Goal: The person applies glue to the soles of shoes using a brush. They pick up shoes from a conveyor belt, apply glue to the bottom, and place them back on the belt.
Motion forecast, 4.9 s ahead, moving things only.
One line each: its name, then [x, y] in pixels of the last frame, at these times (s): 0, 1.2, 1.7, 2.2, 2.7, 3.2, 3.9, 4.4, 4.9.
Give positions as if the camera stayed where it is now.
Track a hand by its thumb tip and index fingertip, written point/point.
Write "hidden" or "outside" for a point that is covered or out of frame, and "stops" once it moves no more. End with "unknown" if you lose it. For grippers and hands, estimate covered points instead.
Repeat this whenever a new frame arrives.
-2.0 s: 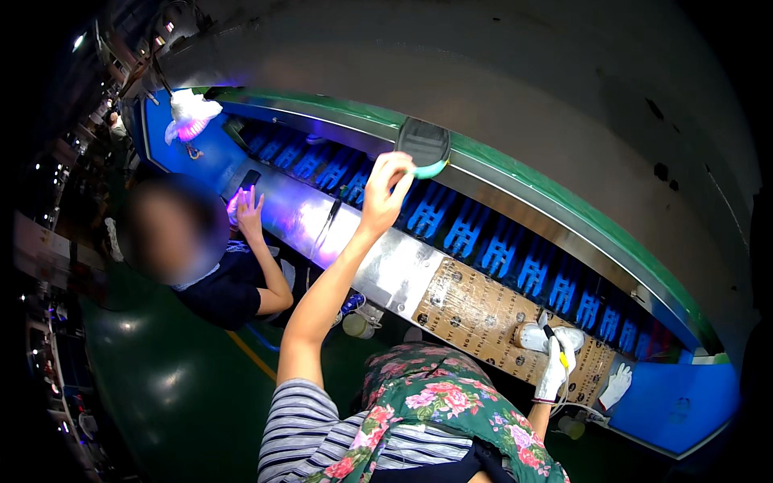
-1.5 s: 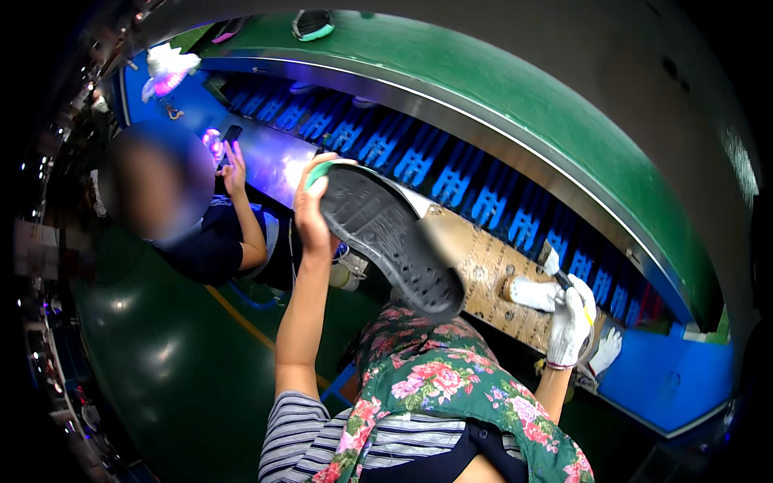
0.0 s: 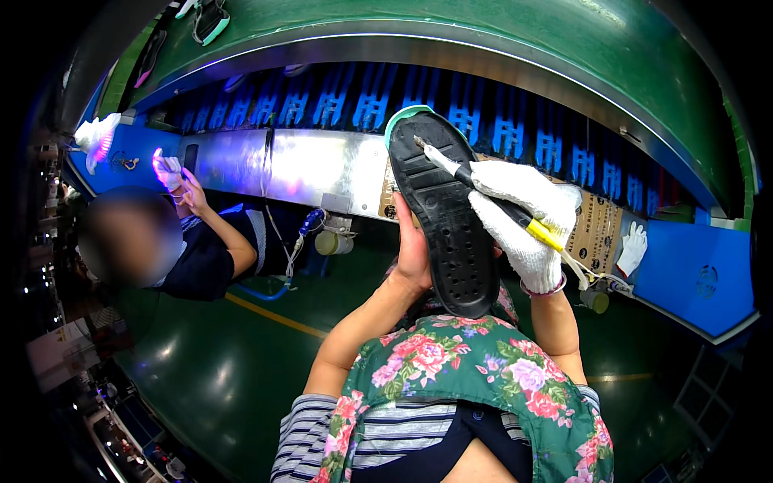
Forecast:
glue brush with black and yellow handle: [481, 187] [478, 210] [496, 188] [478, 204] [468, 242] [468, 227] [455, 252] [449, 277] [445, 263]
black shoe sole with mint toe: [443, 211] [473, 197] [456, 194] [445, 186] [430, 172] [409, 163] [402, 149] [395, 144] [424, 136]
left hand: [389, 194]/[471, 182] [428, 193]/[480, 186] [410, 182]/[470, 171] [395, 177]/[458, 168] [376, 171]/[455, 166] [359, 164]/[459, 167] [345, 147]/[453, 154] [328, 135]/[442, 135] [355, 106]/[435, 107]
right hand: [477, 205]/[478, 180] [484, 221]/[481, 204] [493, 217]/[490, 200] [482, 231]/[475, 218] [471, 254]/[467, 245] [465, 259]/[459, 245] [458, 275]/[450, 268] [453, 292]/[444, 283] [449, 282]/[442, 273]

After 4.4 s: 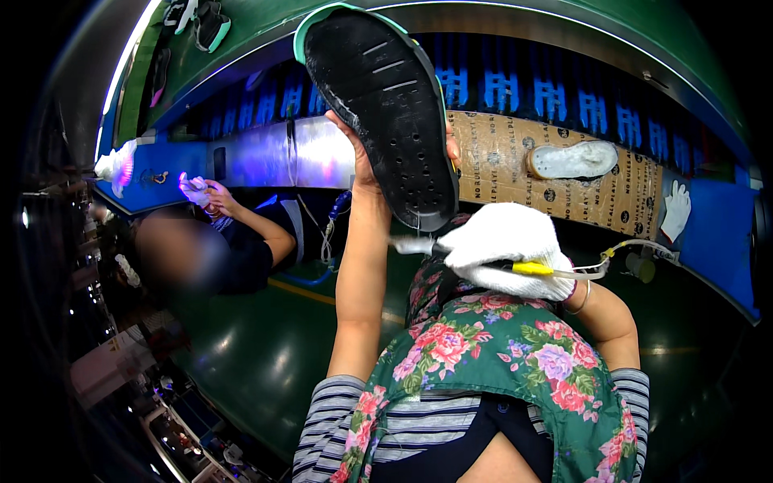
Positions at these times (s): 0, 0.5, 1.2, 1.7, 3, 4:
glue brush with black and yellow handle: [459, 251] [455, 236] [454, 245] [472, 218] [516, 148] [518, 174]
black shoe sole with mint toe: [389, 118] [424, 104] [467, 114] [491, 132] [470, 116] [469, 160]
left hand: [322, 121]/[436, 100] [346, 87]/[431, 73] [413, 73]/[460, 81] [462, 82]/[485, 111] [429, 88]/[471, 85] [407, 165]/[477, 138]
right hand: [466, 267]/[452, 259] [463, 257]/[451, 248] [460, 257]/[450, 246] [476, 238]/[465, 228] [519, 164]/[517, 148] [519, 186]/[520, 165]

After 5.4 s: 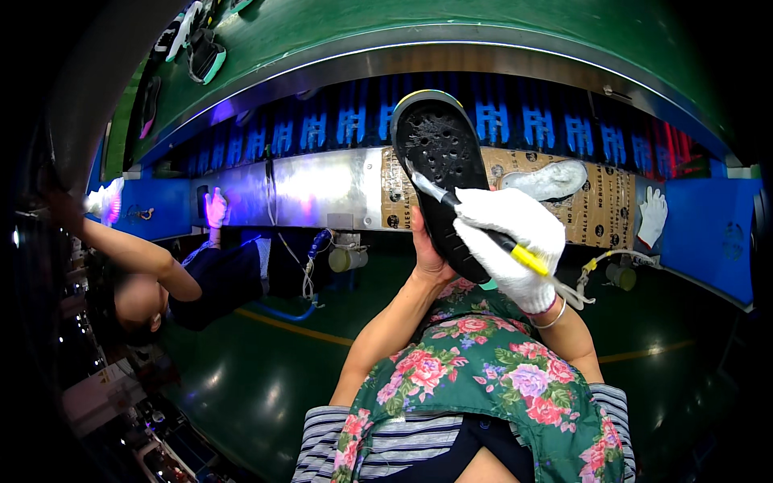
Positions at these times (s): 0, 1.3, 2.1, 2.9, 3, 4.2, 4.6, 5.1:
glue brush with black and yellow handle: [465, 210] [481, 226] [482, 232] [448, 226] [444, 224] [443, 239] [456, 243] [458, 238]
black shoe sole with mint toe: [447, 187] [443, 225] [445, 231] [431, 203] [426, 201] [417, 160] [406, 149] [400, 147]
left hand: [406, 207]/[458, 175] [410, 183]/[437, 188] [407, 206]/[439, 190] [375, 216]/[447, 189] [373, 216]/[448, 186] [365, 186]/[457, 149] [358, 180]/[445, 134] [346, 178]/[434, 131]
right hand: [474, 226]/[474, 210] [483, 240]/[485, 222] [483, 245]/[486, 226] [451, 242]/[445, 228] [449, 242]/[443, 228] [452, 256]/[445, 238] [459, 257]/[459, 242] [465, 260]/[460, 252]

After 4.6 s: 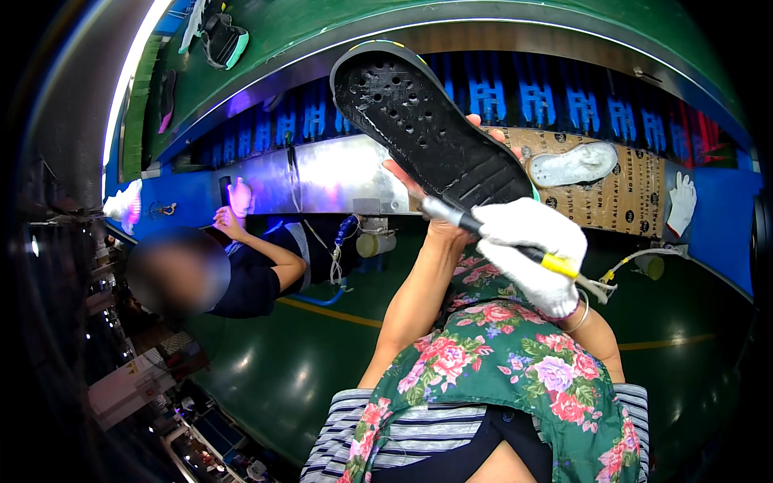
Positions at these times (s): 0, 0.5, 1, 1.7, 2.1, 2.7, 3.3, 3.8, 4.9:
glue brush with black and yellow handle: [483, 231] [485, 225] [490, 249] [480, 249] [465, 277] [466, 243] [465, 249] [461, 251] [455, 234]
black shoe sole with mint toe: [429, 133] [422, 131] [420, 133] [431, 124] [456, 135] [492, 155] [473, 168] [459, 163] [414, 128]
left hand: [380, 166]/[468, 115] [368, 164]/[457, 113] [358, 167]/[446, 105] [354, 136]/[461, 103] [363, 122]/[484, 117] [420, 108]/[498, 123] [438, 121]/[496, 141] [408, 120]/[474, 132] [338, 133]/[432, 102]
right hand: [486, 245]/[486, 229] [492, 248]/[487, 240] [493, 258]/[491, 246] [482, 271]/[478, 256] [473, 289]/[465, 284] [473, 278]/[457, 268] [484, 290]/[458, 281] [483, 280]/[454, 277] [459, 252]/[450, 235]

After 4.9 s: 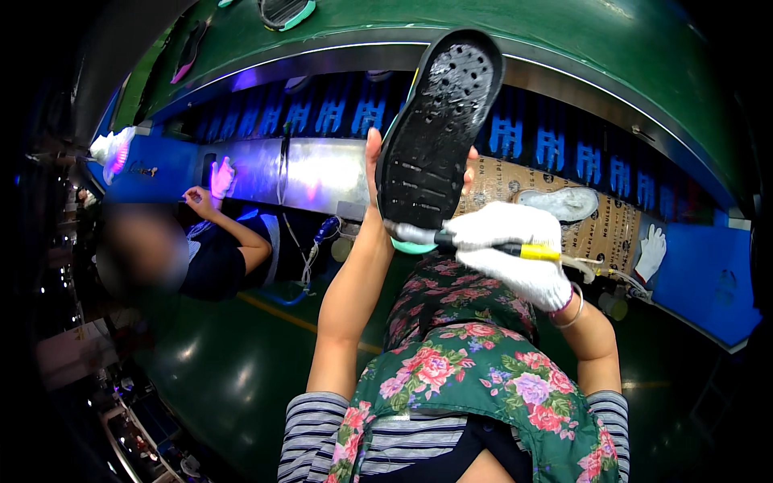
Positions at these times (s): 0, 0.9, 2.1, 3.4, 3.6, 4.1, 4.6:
glue brush with black and yellow handle: [461, 242] [454, 222] [499, 212] [505, 202] [500, 202] [505, 214] [487, 211]
black shoe sole with mint toe: [435, 139] [428, 170] hidden outside stops
black shoe sole with mint toe: [286, 12] [286, 12] hidden [251, 177] [327, 227] [450, 238] [453, 212]
left hand: [363, 126]/[458, 119] [360, 165]/[436, 152] [336, 17]/[395, 3] [188, 212]/[170, 207] [246, 185]/[237, 171] [425, 198]/[442, 181] [410, 193]/[475, 194]
right hand: [462, 259]/[457, 242] [465, 230]/[447, 220] [507, 216]/[505, 200] [518, 205]/[510, 189] [514, 203]/[502, 184] [522, 215]/[514, 194] [490, 236]/[488, 217]

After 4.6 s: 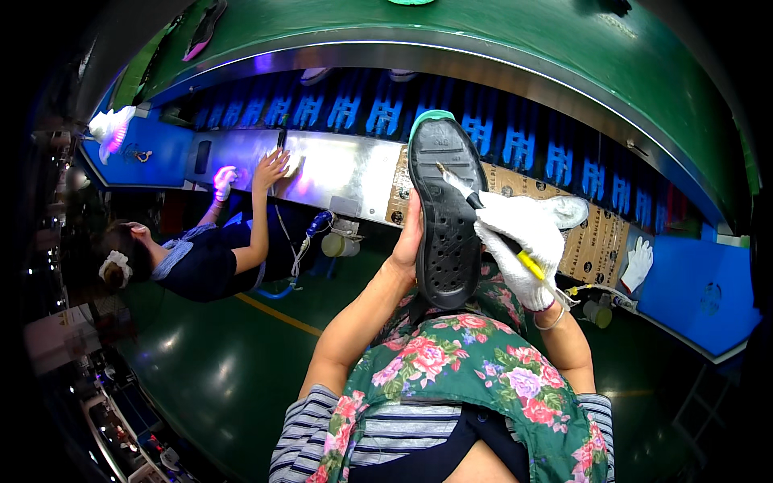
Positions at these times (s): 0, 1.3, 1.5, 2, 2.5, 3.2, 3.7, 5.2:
glue brush with black and yellow handle: [481, 208] [502, 257] [495, 242] [492, 189] [475, 204] [458, 271] [507, 228] [497, 235]
black shoe sole with mint toe: [446, 210] [444, 172] [448, 176] [455, 185] [454, 191] [410, 161] [429, 179] [448, 197]
left hand: [406, 189]/[468, 194] [389, 153]/[476, 158] [387, 161]/[482, 158] [388, 173]/[478, 167] [397, 170]/[480, 167] [355, 152]/[443, 139] [370, 168]/[459, 153] [369, 211]/[468, 185]
right hand: [482, 232]/[481, 213] [504, 305]/[492, 288] [501, 282]/[490, 266] [491, 229]/[475, 208] [480, 247]/[466, 225] [456, 314]/[451, 286] [525, 243]/[516, 223] [489, 266]/[496, 254]

